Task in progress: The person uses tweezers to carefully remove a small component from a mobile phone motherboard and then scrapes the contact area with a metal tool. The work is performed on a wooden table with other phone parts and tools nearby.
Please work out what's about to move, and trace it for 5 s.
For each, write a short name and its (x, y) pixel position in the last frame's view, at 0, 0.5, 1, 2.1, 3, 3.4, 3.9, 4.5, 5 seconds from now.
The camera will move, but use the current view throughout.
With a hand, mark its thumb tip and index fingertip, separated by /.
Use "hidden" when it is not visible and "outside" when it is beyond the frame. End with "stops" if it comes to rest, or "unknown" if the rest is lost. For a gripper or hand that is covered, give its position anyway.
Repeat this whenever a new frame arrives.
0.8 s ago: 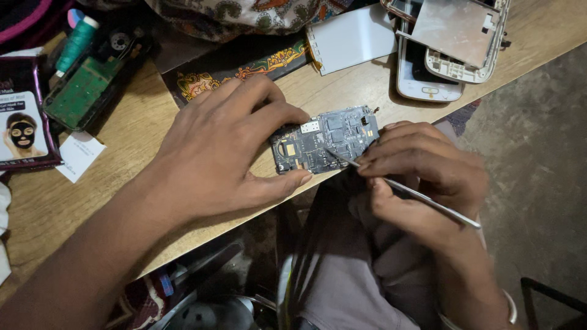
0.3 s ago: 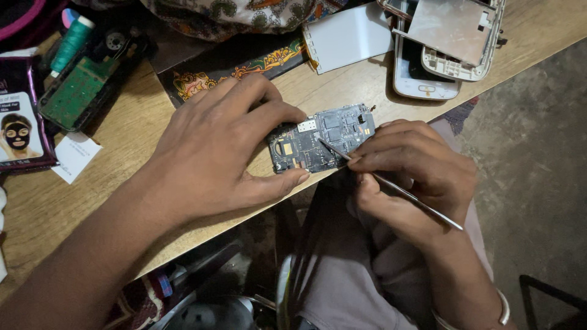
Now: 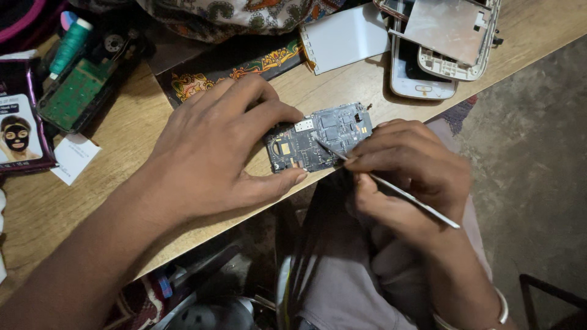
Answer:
thin metal scraping tool: (388, 184) (390, 183) (387, 182) (383, 183) (380, 178) (381, 180) (381, 180) (383, 181) (378, 177)
right hand: (352, 177)/(355, 164) (356, 175)/(359, 162) (350, 173)/(356, 161) (348, 176)/(353, 164) (349, 169)/(350, 156) (349, 173)/(352, 162) (348, 173)/(351, 161) (349, 172)/(352, 161) (349, 166)/(352, 152)

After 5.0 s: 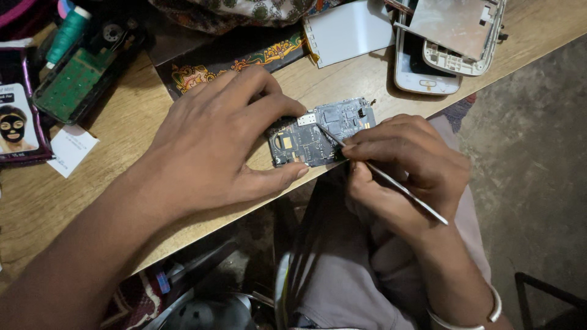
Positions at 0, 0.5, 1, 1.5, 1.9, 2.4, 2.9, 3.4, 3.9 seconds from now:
thin metal scraping tool: (382, 174) (387, 178) (387, 177) (389, 177) (381, 175) (391, 178) (389, 178) (388, 178) (395, 183)
right hand: (352, 162)/(356, 149) (355, 170)/(356, 156) (354, 169)/(356, 153) (353, 169)/(355, 155) (353, 166)/(358, 149) (358, 168)/(362, 154) (360, 167)/(362, 153) (356, 170)/(358, 157) (360, 174)/(362, 165)

